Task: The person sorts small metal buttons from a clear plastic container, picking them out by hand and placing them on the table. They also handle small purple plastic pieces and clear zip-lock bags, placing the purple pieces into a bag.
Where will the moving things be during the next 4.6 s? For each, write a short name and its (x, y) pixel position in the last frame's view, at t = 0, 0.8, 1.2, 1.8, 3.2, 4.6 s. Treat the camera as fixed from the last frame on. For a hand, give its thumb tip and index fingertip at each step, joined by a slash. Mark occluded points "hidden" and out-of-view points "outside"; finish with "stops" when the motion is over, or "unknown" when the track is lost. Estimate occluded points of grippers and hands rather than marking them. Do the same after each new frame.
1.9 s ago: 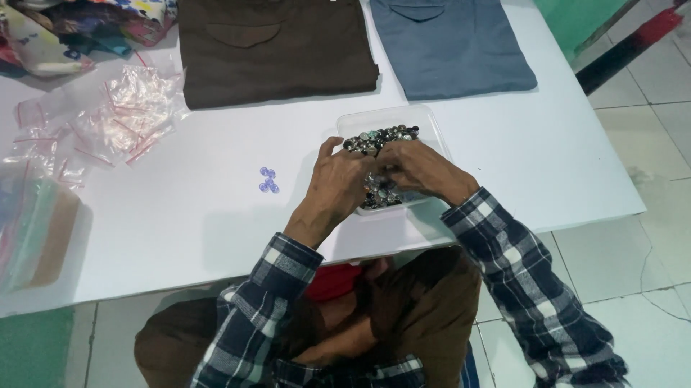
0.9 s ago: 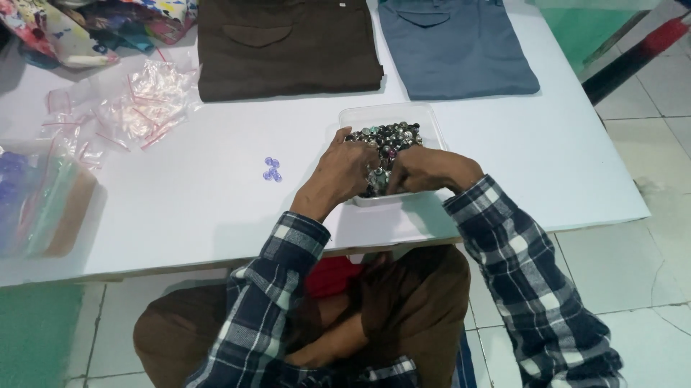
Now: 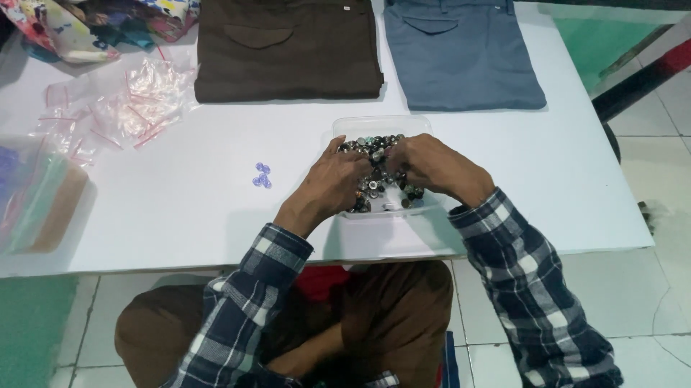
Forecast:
left hand: (355, 178)/(369, 176) (357, 184)/(375, 185) (358, 177)/(376, 154) (363, 182)/(367, 147) (371, 190)/(383, 190) (388, 176)/(402, 167)
right hand: (404, 169)/(388, 174) (407, 174)/(395, 170) (387, 193)/(381, 194) (375, 197)/(365, 197) (418, 185)/(405, 178) (411, 177)/(402, 167)

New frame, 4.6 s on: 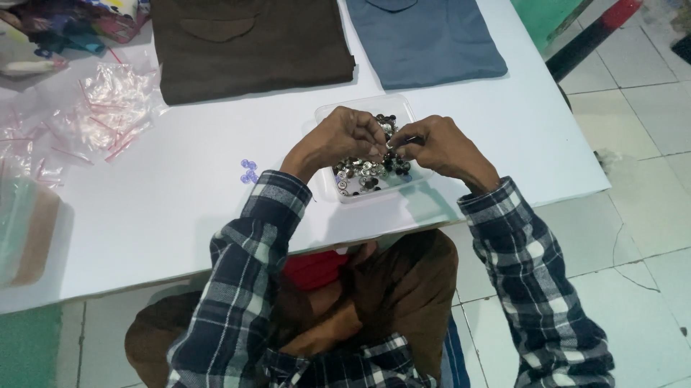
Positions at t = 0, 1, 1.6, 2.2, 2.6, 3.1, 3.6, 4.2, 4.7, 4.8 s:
left hand: (377, 153)/(389, 143) (411, 172)/(397, 159) (392, 177)/(390, 176) (376, 165)/(379, 166) (379, 177)/(383, 175) (375, 158)/(382, 154) (386, 144)/(392, 133) (380, 140)/(384, 126) (376, 139)/(379, 125) (376, 138)/(377, 126)
right hand: (400, 151)/(390, 143) (404, 141)/(397, 135) (404, 147)/(396, 143) (407, 156)/(391, 152) (408, 171)/(404, 167) (398, 157)/(394, 156) (385, 144)/(379, 137) (396, 144)/(383, 131) stops

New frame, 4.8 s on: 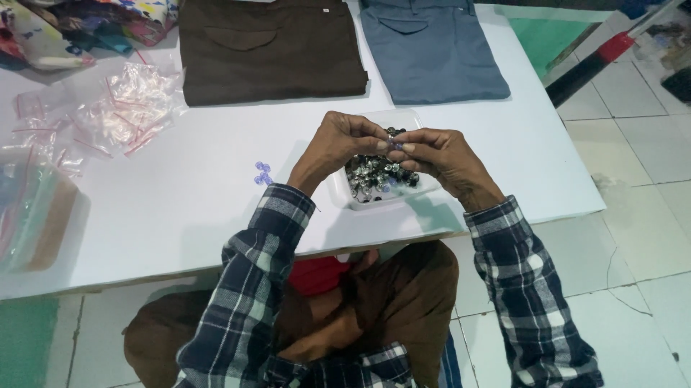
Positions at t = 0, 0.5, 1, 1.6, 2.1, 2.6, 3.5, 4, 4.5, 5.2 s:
small purple button: (391, 142) (393, 140) (379, 137) (251, 190) (254, 181) (254, 181) (253, 178) (258, 180) stops
small purple button: (398, 145) (399, 141) (385, 137) (278, 190) (266, 181) (263, 179) (265, 175) (269, 177) stops
left hand: (389, 147)/(390, 136) (392, 142)/(397, 132) (382, 142)/(384, 129) (248, 194)/(248, 185) (251, 186)/(246, 176) (251, 184)/(248, 171) (249, 182)/(248, 169) (257, 185)/(249, 169) (325, 179)/(323, 167) (388, 182)/(391, 184)
right hand: (403, 150)/(395, 139) (406, 148)/(402, 133) (381, 144)/(383, 129) (278, 195)/(277, 185) (263, 188)/(266, 169) (261, 183)/(263, 162) (261, 181)/(263, 161) (266, 182)/(269, 161) (372, 165)/(364, 159) (406, 154)/(401, 147)

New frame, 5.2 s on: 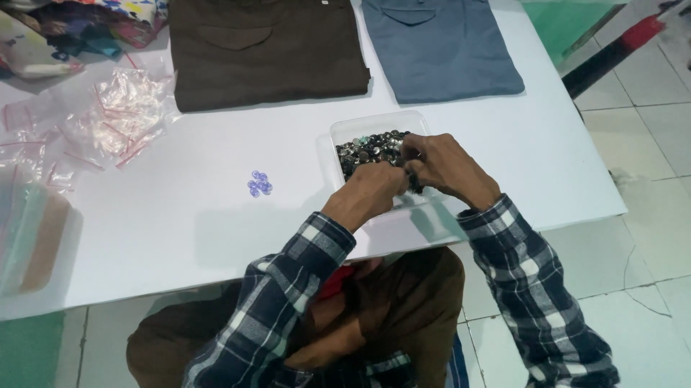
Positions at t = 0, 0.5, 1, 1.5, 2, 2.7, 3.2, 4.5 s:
small purple button: hidden hidden (402, 164) (251, 202) (255, 193) stops
small purple button: hidden (415, 160) (407, 164) (273, 206) (265, 194) stops
left hand: (389, 193)/(393, 195) (398, 179)/(407, 172) (403, 171)/(407, 152) (252, 205)/(245, 196) (256, 197)/(245, 187) (349, 200)/(365, 186) (347, 175)/(363, 173) (353, 180)/(370, 178)
right hand: (408, 165)/(402, 158) (418, 167)/(414, 149) (407, 172)/(408, 151) (269, 214)/(268, 206) (258, 202)/(265, 189) (376, 211)/(369, 215) (422, 179)/(406, 176) (422, 158)/(407, 151)

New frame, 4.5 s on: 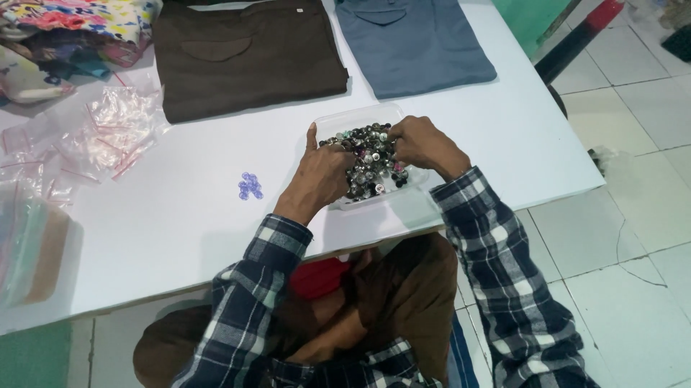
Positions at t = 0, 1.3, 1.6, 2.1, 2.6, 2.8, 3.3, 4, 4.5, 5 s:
left hand: (336, 171)/(352, 169) (327, 160)/(332, 152) (326, 170)/(328, 164) (325, 172)/(329, 159) (275, 174)/(282, 158) (185, 176)/(177, 156) (126, 193)/(102, 166) (130, 196)/(99, 174) (133, 197)/(90, 172) (101, 192)/(57, 164)
right hand: (400, 145)/(386, 141) (379, 154)/(371, 148) (358, 170)/(352, 165) (339, 169)/(336, 163) (326, 149)/(326, 132) (240, 186)/(235, 172) (119, 164)/(114, 135) (135, 153)/(134, 150) (139, 150)/(135, 138) (123, 146)/(118, 141)

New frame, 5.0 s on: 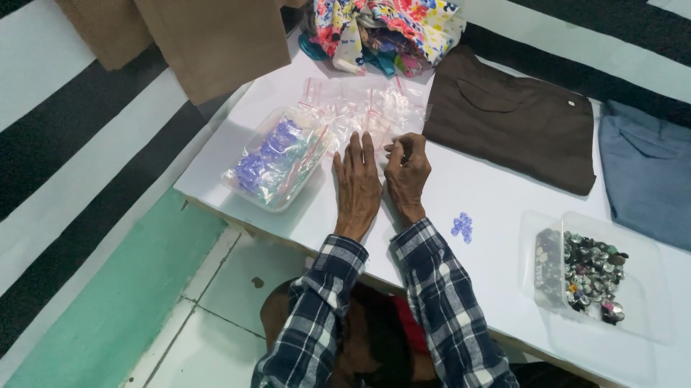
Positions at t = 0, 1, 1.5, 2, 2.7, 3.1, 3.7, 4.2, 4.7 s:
small clear zip-lock bag: (389, 138) (493, 232) (535, 220) (513, 233) (499, 216) (488, 225) (474, 214) (480, 235) (466, 233)
left hand: (369, 168)/(367, 133) (469, 232)/(474, 226) (515, 236)/(508, 228) (503, 251)/(515, 237) (485, 240)/(489, 238) (474, 235)/(474, 235) (470, 236)/(482, 224) (466, 235)/(474, 225) (453, 226)/(460, 222)
right hand: (400, 141)/(400, 136) (515, 211)/(509, 206) (530, 243)/(532, 237) (517, 240)/(521, 223) (497, 245)/(500, 230) (493, 246)/(487, 235) (489, 240)/(482, 222) (481, 243)/(502, 230) (472, 250)/(463, 243)

